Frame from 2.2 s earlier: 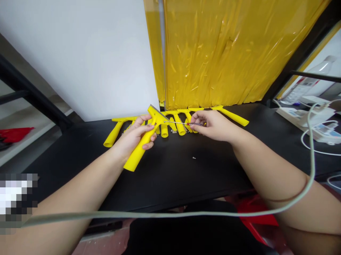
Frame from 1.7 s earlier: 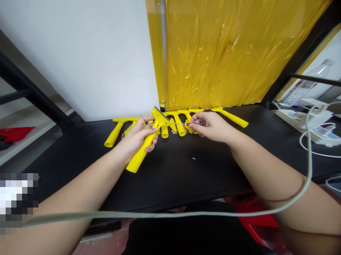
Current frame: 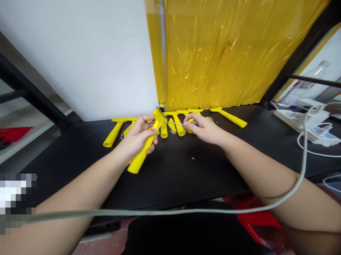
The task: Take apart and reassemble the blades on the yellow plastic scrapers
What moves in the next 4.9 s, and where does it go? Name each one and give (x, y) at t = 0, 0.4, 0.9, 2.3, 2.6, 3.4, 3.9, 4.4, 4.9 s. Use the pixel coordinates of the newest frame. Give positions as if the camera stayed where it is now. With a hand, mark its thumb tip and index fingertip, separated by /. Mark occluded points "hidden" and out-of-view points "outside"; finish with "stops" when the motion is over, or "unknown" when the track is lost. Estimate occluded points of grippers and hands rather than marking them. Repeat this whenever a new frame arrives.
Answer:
yellow plastic scraper: (148, 143) (147, 143) (147, 142) (146, 142) (146, 144) (155, 157) (152, 150) (149, 148) (148, 149)
small screwdriver: (185, 124) (184, 124) (183, 124) (188, 152) (186, 153) (183, 127) (183, 123) (181, 127) (181, 126)
left hand: (160, 130)/(154, 120) (159, 130)/(153, 119) (159, 129)/(152, 120) (156, 130)/(153, 122) (159, 133)/(159, 124) (172, 145)/(173, 136) (167, 137)/(165, 130) (161, 132)/(158, 122) (163, 133)/(159, 123)
right hand: (184, 125)/(185, 127) (184, 123)/(185, 128) (183, 121)/(187, 132) (196, 162)/(193, 160) (197, 156)/(196, 156) (176, 137)/(180, 134) (179, 133)/(186, 126) (181, 133)/(185, 131) (181, 129)/(183, 130)

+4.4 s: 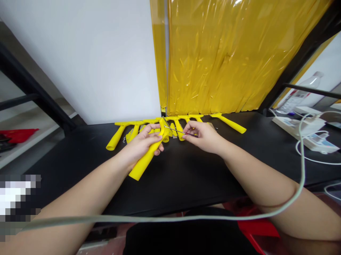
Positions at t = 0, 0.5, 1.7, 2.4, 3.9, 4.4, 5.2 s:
yellow plastic scraper: (151, 152) (150, 153) (149, 151) (150, 150) (153, 141) (145, 132) (166, 132)
small screwdriver: (183, 132) (182, 131) (182, 132) (182, 129) (186, 130) (178, 157) (182, 161)
left hand: (164, 137)/(160, 127) (165, 138)/(161, 128) (161, 137)/(160, 128) (162, 137)/(160, 130) (166, 134)/(166, 121) (150, 118)/(143, 115) (167, 119)/(152, 115)
right hand: (182, 138)/(186, 136) (183, 134)/(185, 135) (181, 135)/(185, 133) (183, 128)/(189, 138) (183, 123)/(190, 133) (180, 161)/(184, 158) (170, 154)/(173, 138)

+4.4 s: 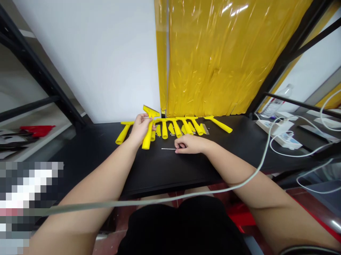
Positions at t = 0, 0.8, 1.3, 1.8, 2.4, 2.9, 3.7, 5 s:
yellow plastic scraper: (149, 130) (166, 129) (181, 113) (203, 112) (198, 113) (211, 125) stops
left hand: (153, 118)/(147, 116) (167, 118)/(156, 115) (171, 125)/(163, 125) (168, 131)/(164, 131) (162, 128)/(158, 127) (164, 130)/(159, 129) stops
right hand: (177, 153)/(180, 151) (169, 146)/(171, 134) (188, 122)/(186, 115) (205, 115)/(206, 116) (202, 115)/(201, 120) (208, 126)/(211, 127) (205, 125)/(209, 124) (208, 130)/(211, 129)

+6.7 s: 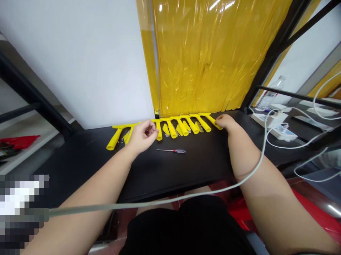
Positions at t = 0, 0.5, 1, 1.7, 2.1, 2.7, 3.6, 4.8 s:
yellow plastic scraper body: (192, 125) (192, 125) (190, 122) (172, 119) (153, 132) stops
yellow blade clamp plate: (198, 127) (198, 127) hidden hidden hidden (197, 127) (195, 143) (195, 143)
left hand: (157, 133)/(153, 133) (158, 133)/(153, 133) (158, 134)/(154, 133) (166, 134)/(165, 128) (160, 124)/(157, 129) (161, 126)/(157, 130) stops
right hand: (216, 125)/(215, 123) (205, 117)/(206, 116) (190, 127)/(193, 122) (179, 127)/(181, 121) (186, 124)/(184, 125) (202, 132)/(198, 129) (208, 123)/(205, 122) (185, 140)/(185, 138)

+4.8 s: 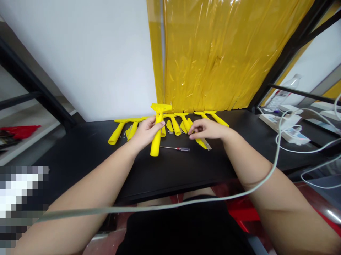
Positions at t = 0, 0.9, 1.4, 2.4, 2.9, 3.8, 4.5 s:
small screwdriver: (176, 148) (211, 109) (207, 117) (184, 124) (206, 117) (213, 115) (213, 137)
yellow plastic scraper body: (157, 130) (157, 130) (157, 130) (162, 134) (158, 136) (159, 139) (159, 139)
left hand: (166, 123)/(162, 125) (168, 124)/(162, 126) (167, 125)/(162, 127) (174, 145)/(166, 136) (171, 140)/(164, 138) (171, 143)/(164, 142) (171, 145)/(164, 144)
right hand: (189, 138)/(189, 136) (208, 112)/(210, 111) (208, 111)/(210, 112) (190, 117)/(192, 116) (208, 111)/(206, 105) (206, 112)/(215, 106) (209, 133)/(210, 130)

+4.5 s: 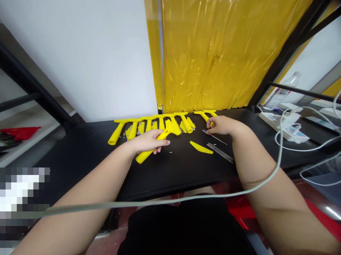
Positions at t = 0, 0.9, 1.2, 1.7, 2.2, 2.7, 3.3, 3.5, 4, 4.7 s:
metal scraper blade: (220, 152) (216, 151) (204, 127) (182, 124) (182, 127) (182, 128) (183, 131) (183, 130) stops
left hand: (171, 144)/(164, 144) (170, 143)/(164, 143) (171, 139)/(164, 141) (169, 135)/(164, 139) (172, 138)/(164, 140) (173, 139)/(165, 142) stops
right hand: (209, 133)/(209, 130) (220, 154)/(216, 148) (205, 129)/(204, 128) (182, 123)/(181, 123) (180, 131)/(182, 123) (180, 131)/(181, 127) (180, 133)/(180, 128) (181, 133)/(181, 127) (181, 130)/(182, 124) (182, 131)/(183, 125)

